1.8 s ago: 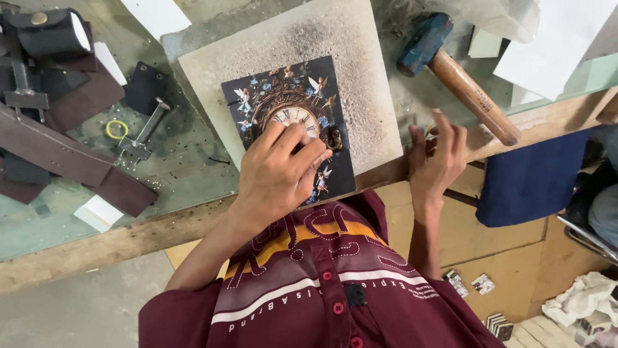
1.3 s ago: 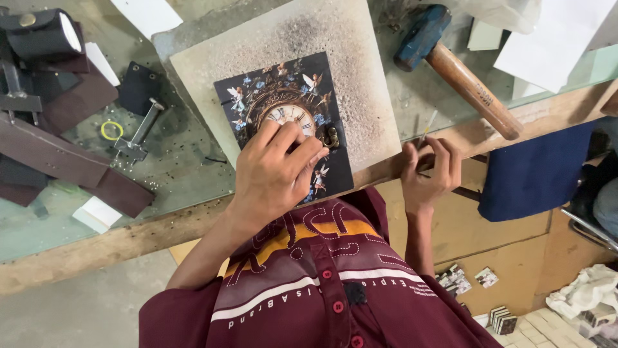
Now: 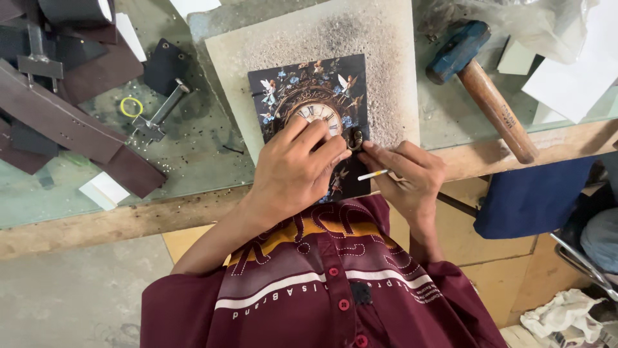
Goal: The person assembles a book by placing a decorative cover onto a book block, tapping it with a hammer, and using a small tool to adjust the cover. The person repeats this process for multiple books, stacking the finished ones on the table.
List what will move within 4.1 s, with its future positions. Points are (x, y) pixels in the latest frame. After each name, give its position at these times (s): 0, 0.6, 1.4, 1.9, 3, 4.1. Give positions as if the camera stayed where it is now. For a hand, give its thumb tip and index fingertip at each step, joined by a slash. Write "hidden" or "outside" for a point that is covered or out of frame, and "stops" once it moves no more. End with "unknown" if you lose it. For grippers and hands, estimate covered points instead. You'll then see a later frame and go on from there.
black book with clock and fairy cover: (311, 126) (309, 125) (312, 127) (311, 126) (312, 125) (267, 120)
thin stick tool with yellow band: (379, 174) (418, 170) (418, 158) (407, 164) (400, 165) hidden
left hand: (343, 158)/(339, 152) (344, 158)/(339, 150) (330, 163)/(340, 151) (326, 166)/(340, 151) (326, 165)/(339, 153) (200, 180)/(209, 161)
right hand: (364, 157)/(371, 142) (422, 166)/(403, 149) (399, 148)/(419, 149) (384, 149)/(406, 153) (382, 147)/(401, 148) (468, 137)/(479, 130)

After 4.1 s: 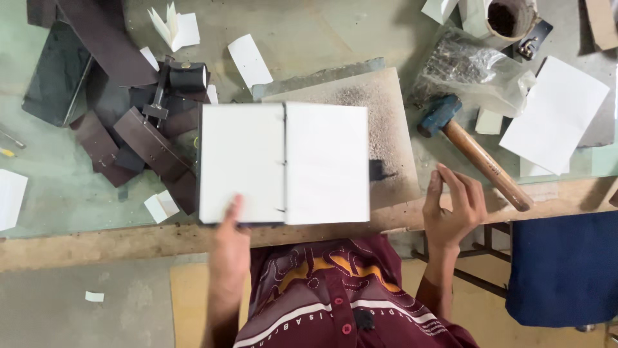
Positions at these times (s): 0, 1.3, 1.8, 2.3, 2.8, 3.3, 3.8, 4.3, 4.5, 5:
black book with clock and fairy cover: (285, 164) (305, 116) (314, 113) (310, 109) (308, 111) (314, 108) (319, 109) (320, 110) (322, 109) (321, 103)
T-shaped metal punch: hidden (225, 143) (285, 102) (265, 103) (275, 109) (311, 113) (312, 116) (315, 116) (316, 119) (318, 125)
left hand: (230, 206)/(238, 195) (227, 148)/(218, 142) (279, 101)/(289, 88) (270, 114)/(274, 97) (284, 125)/(285, 103) (318, 124)/(322, 107) (319, 129)/(323, 105) (321, 128)/(325, 111) (322, 129)/(326, 113) (324, 136)/(323, 127)
right hand: (438, 174)/(444, 167) (355, 164)/(365, 144) stops

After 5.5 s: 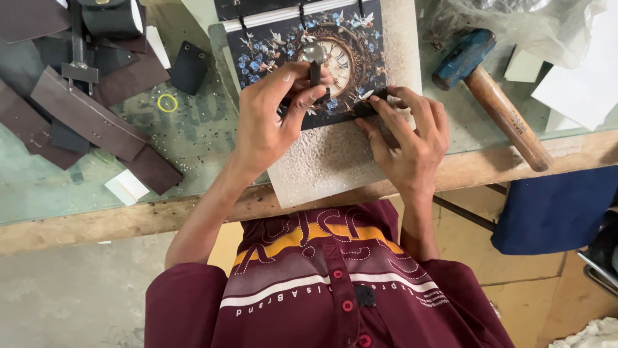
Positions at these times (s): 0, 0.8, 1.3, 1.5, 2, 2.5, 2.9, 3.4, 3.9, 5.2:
black book with clock and fairy cover: (314, 53) (295, 58) (295, 58) (295, 58) (295, 58) (295, 58) (295, 58) (295, 58) (374, 78) (359, 125)
T-shaped metal punch: (316, 73) (323, 73) (339, 81) (341, 85) (347, 84) (347, 89) (341, 106) (199, 94) hidden (189, 144)
blue-headed hammer with wooden handle: (491, 97) (481, 97) (476, 167) (550, 197) (598, 224) (441, 142) (469, 127) (467, 147) stops
left hand: (322, 89)/(323, 75) (317, 91)/(316, 82) (328, 98)/(327, 85) (331, 103)/(327, 89) (336, 105)/(332, 89) (335, 101)/(336, 80) (325, 97)/(341, 86) (215, 101)/(209, 87) (174, 148)/(151, 107) (270, 167)/(233, 118)
right hand: (365, 122)/(375, 98) (472, 108)/(496, 91) (466, 168)/(452, 141) (504, 205)/(493, 157) (455, 189)/(464, 136) (425, 159)/(429, 150) (457, 130)/(482, 121) (348, 135)/(357, 73) (410, 100)/(398, 95) (397, 165)/(413, 143)

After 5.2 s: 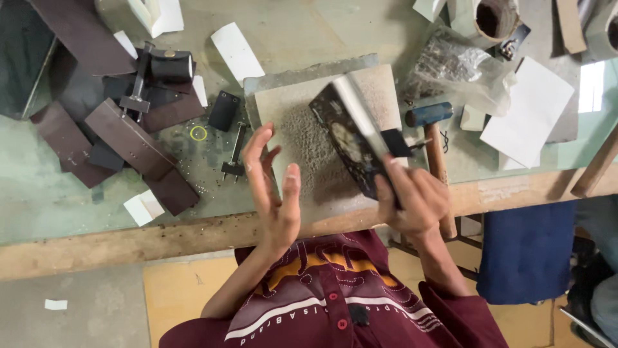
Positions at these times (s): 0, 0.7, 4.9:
black book with clock and fairy cover: (355, 137) (338, 149) hidden
left hand: (293, 167)/(266, 134) (335, 179)/(314, 148) (459, 310)/(493, 277)
right hand: (385, 175)/(395, 156) (382, 180)/(404, 154) (470, 117)/(478, 104)

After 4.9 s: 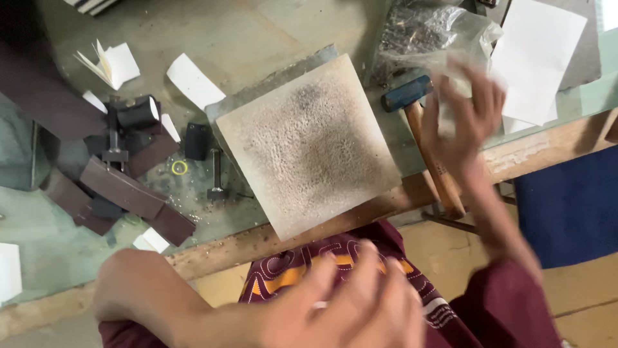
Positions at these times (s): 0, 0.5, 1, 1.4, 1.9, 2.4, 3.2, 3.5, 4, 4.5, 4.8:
black book with clock and fairy cover: hidden hidden hidden (466, 9) (338, 178) (335, 154) (368, 203) (363, 201) (329, 200) (330, 189) (329, 191)
left hand: (393, 308)/(417, 272) outside/(520, 272) (307, 327)/(307, 340) (339, 231)/(288, 156) (308, 171)/(313, 146) (258, 172)/(236, 144) (355, 222)/(321, 199) (346, 221)/(313, 192) (286, 216)/(267, 193) (277, 204)/(280, 181) (281, 205)/(279, 183)

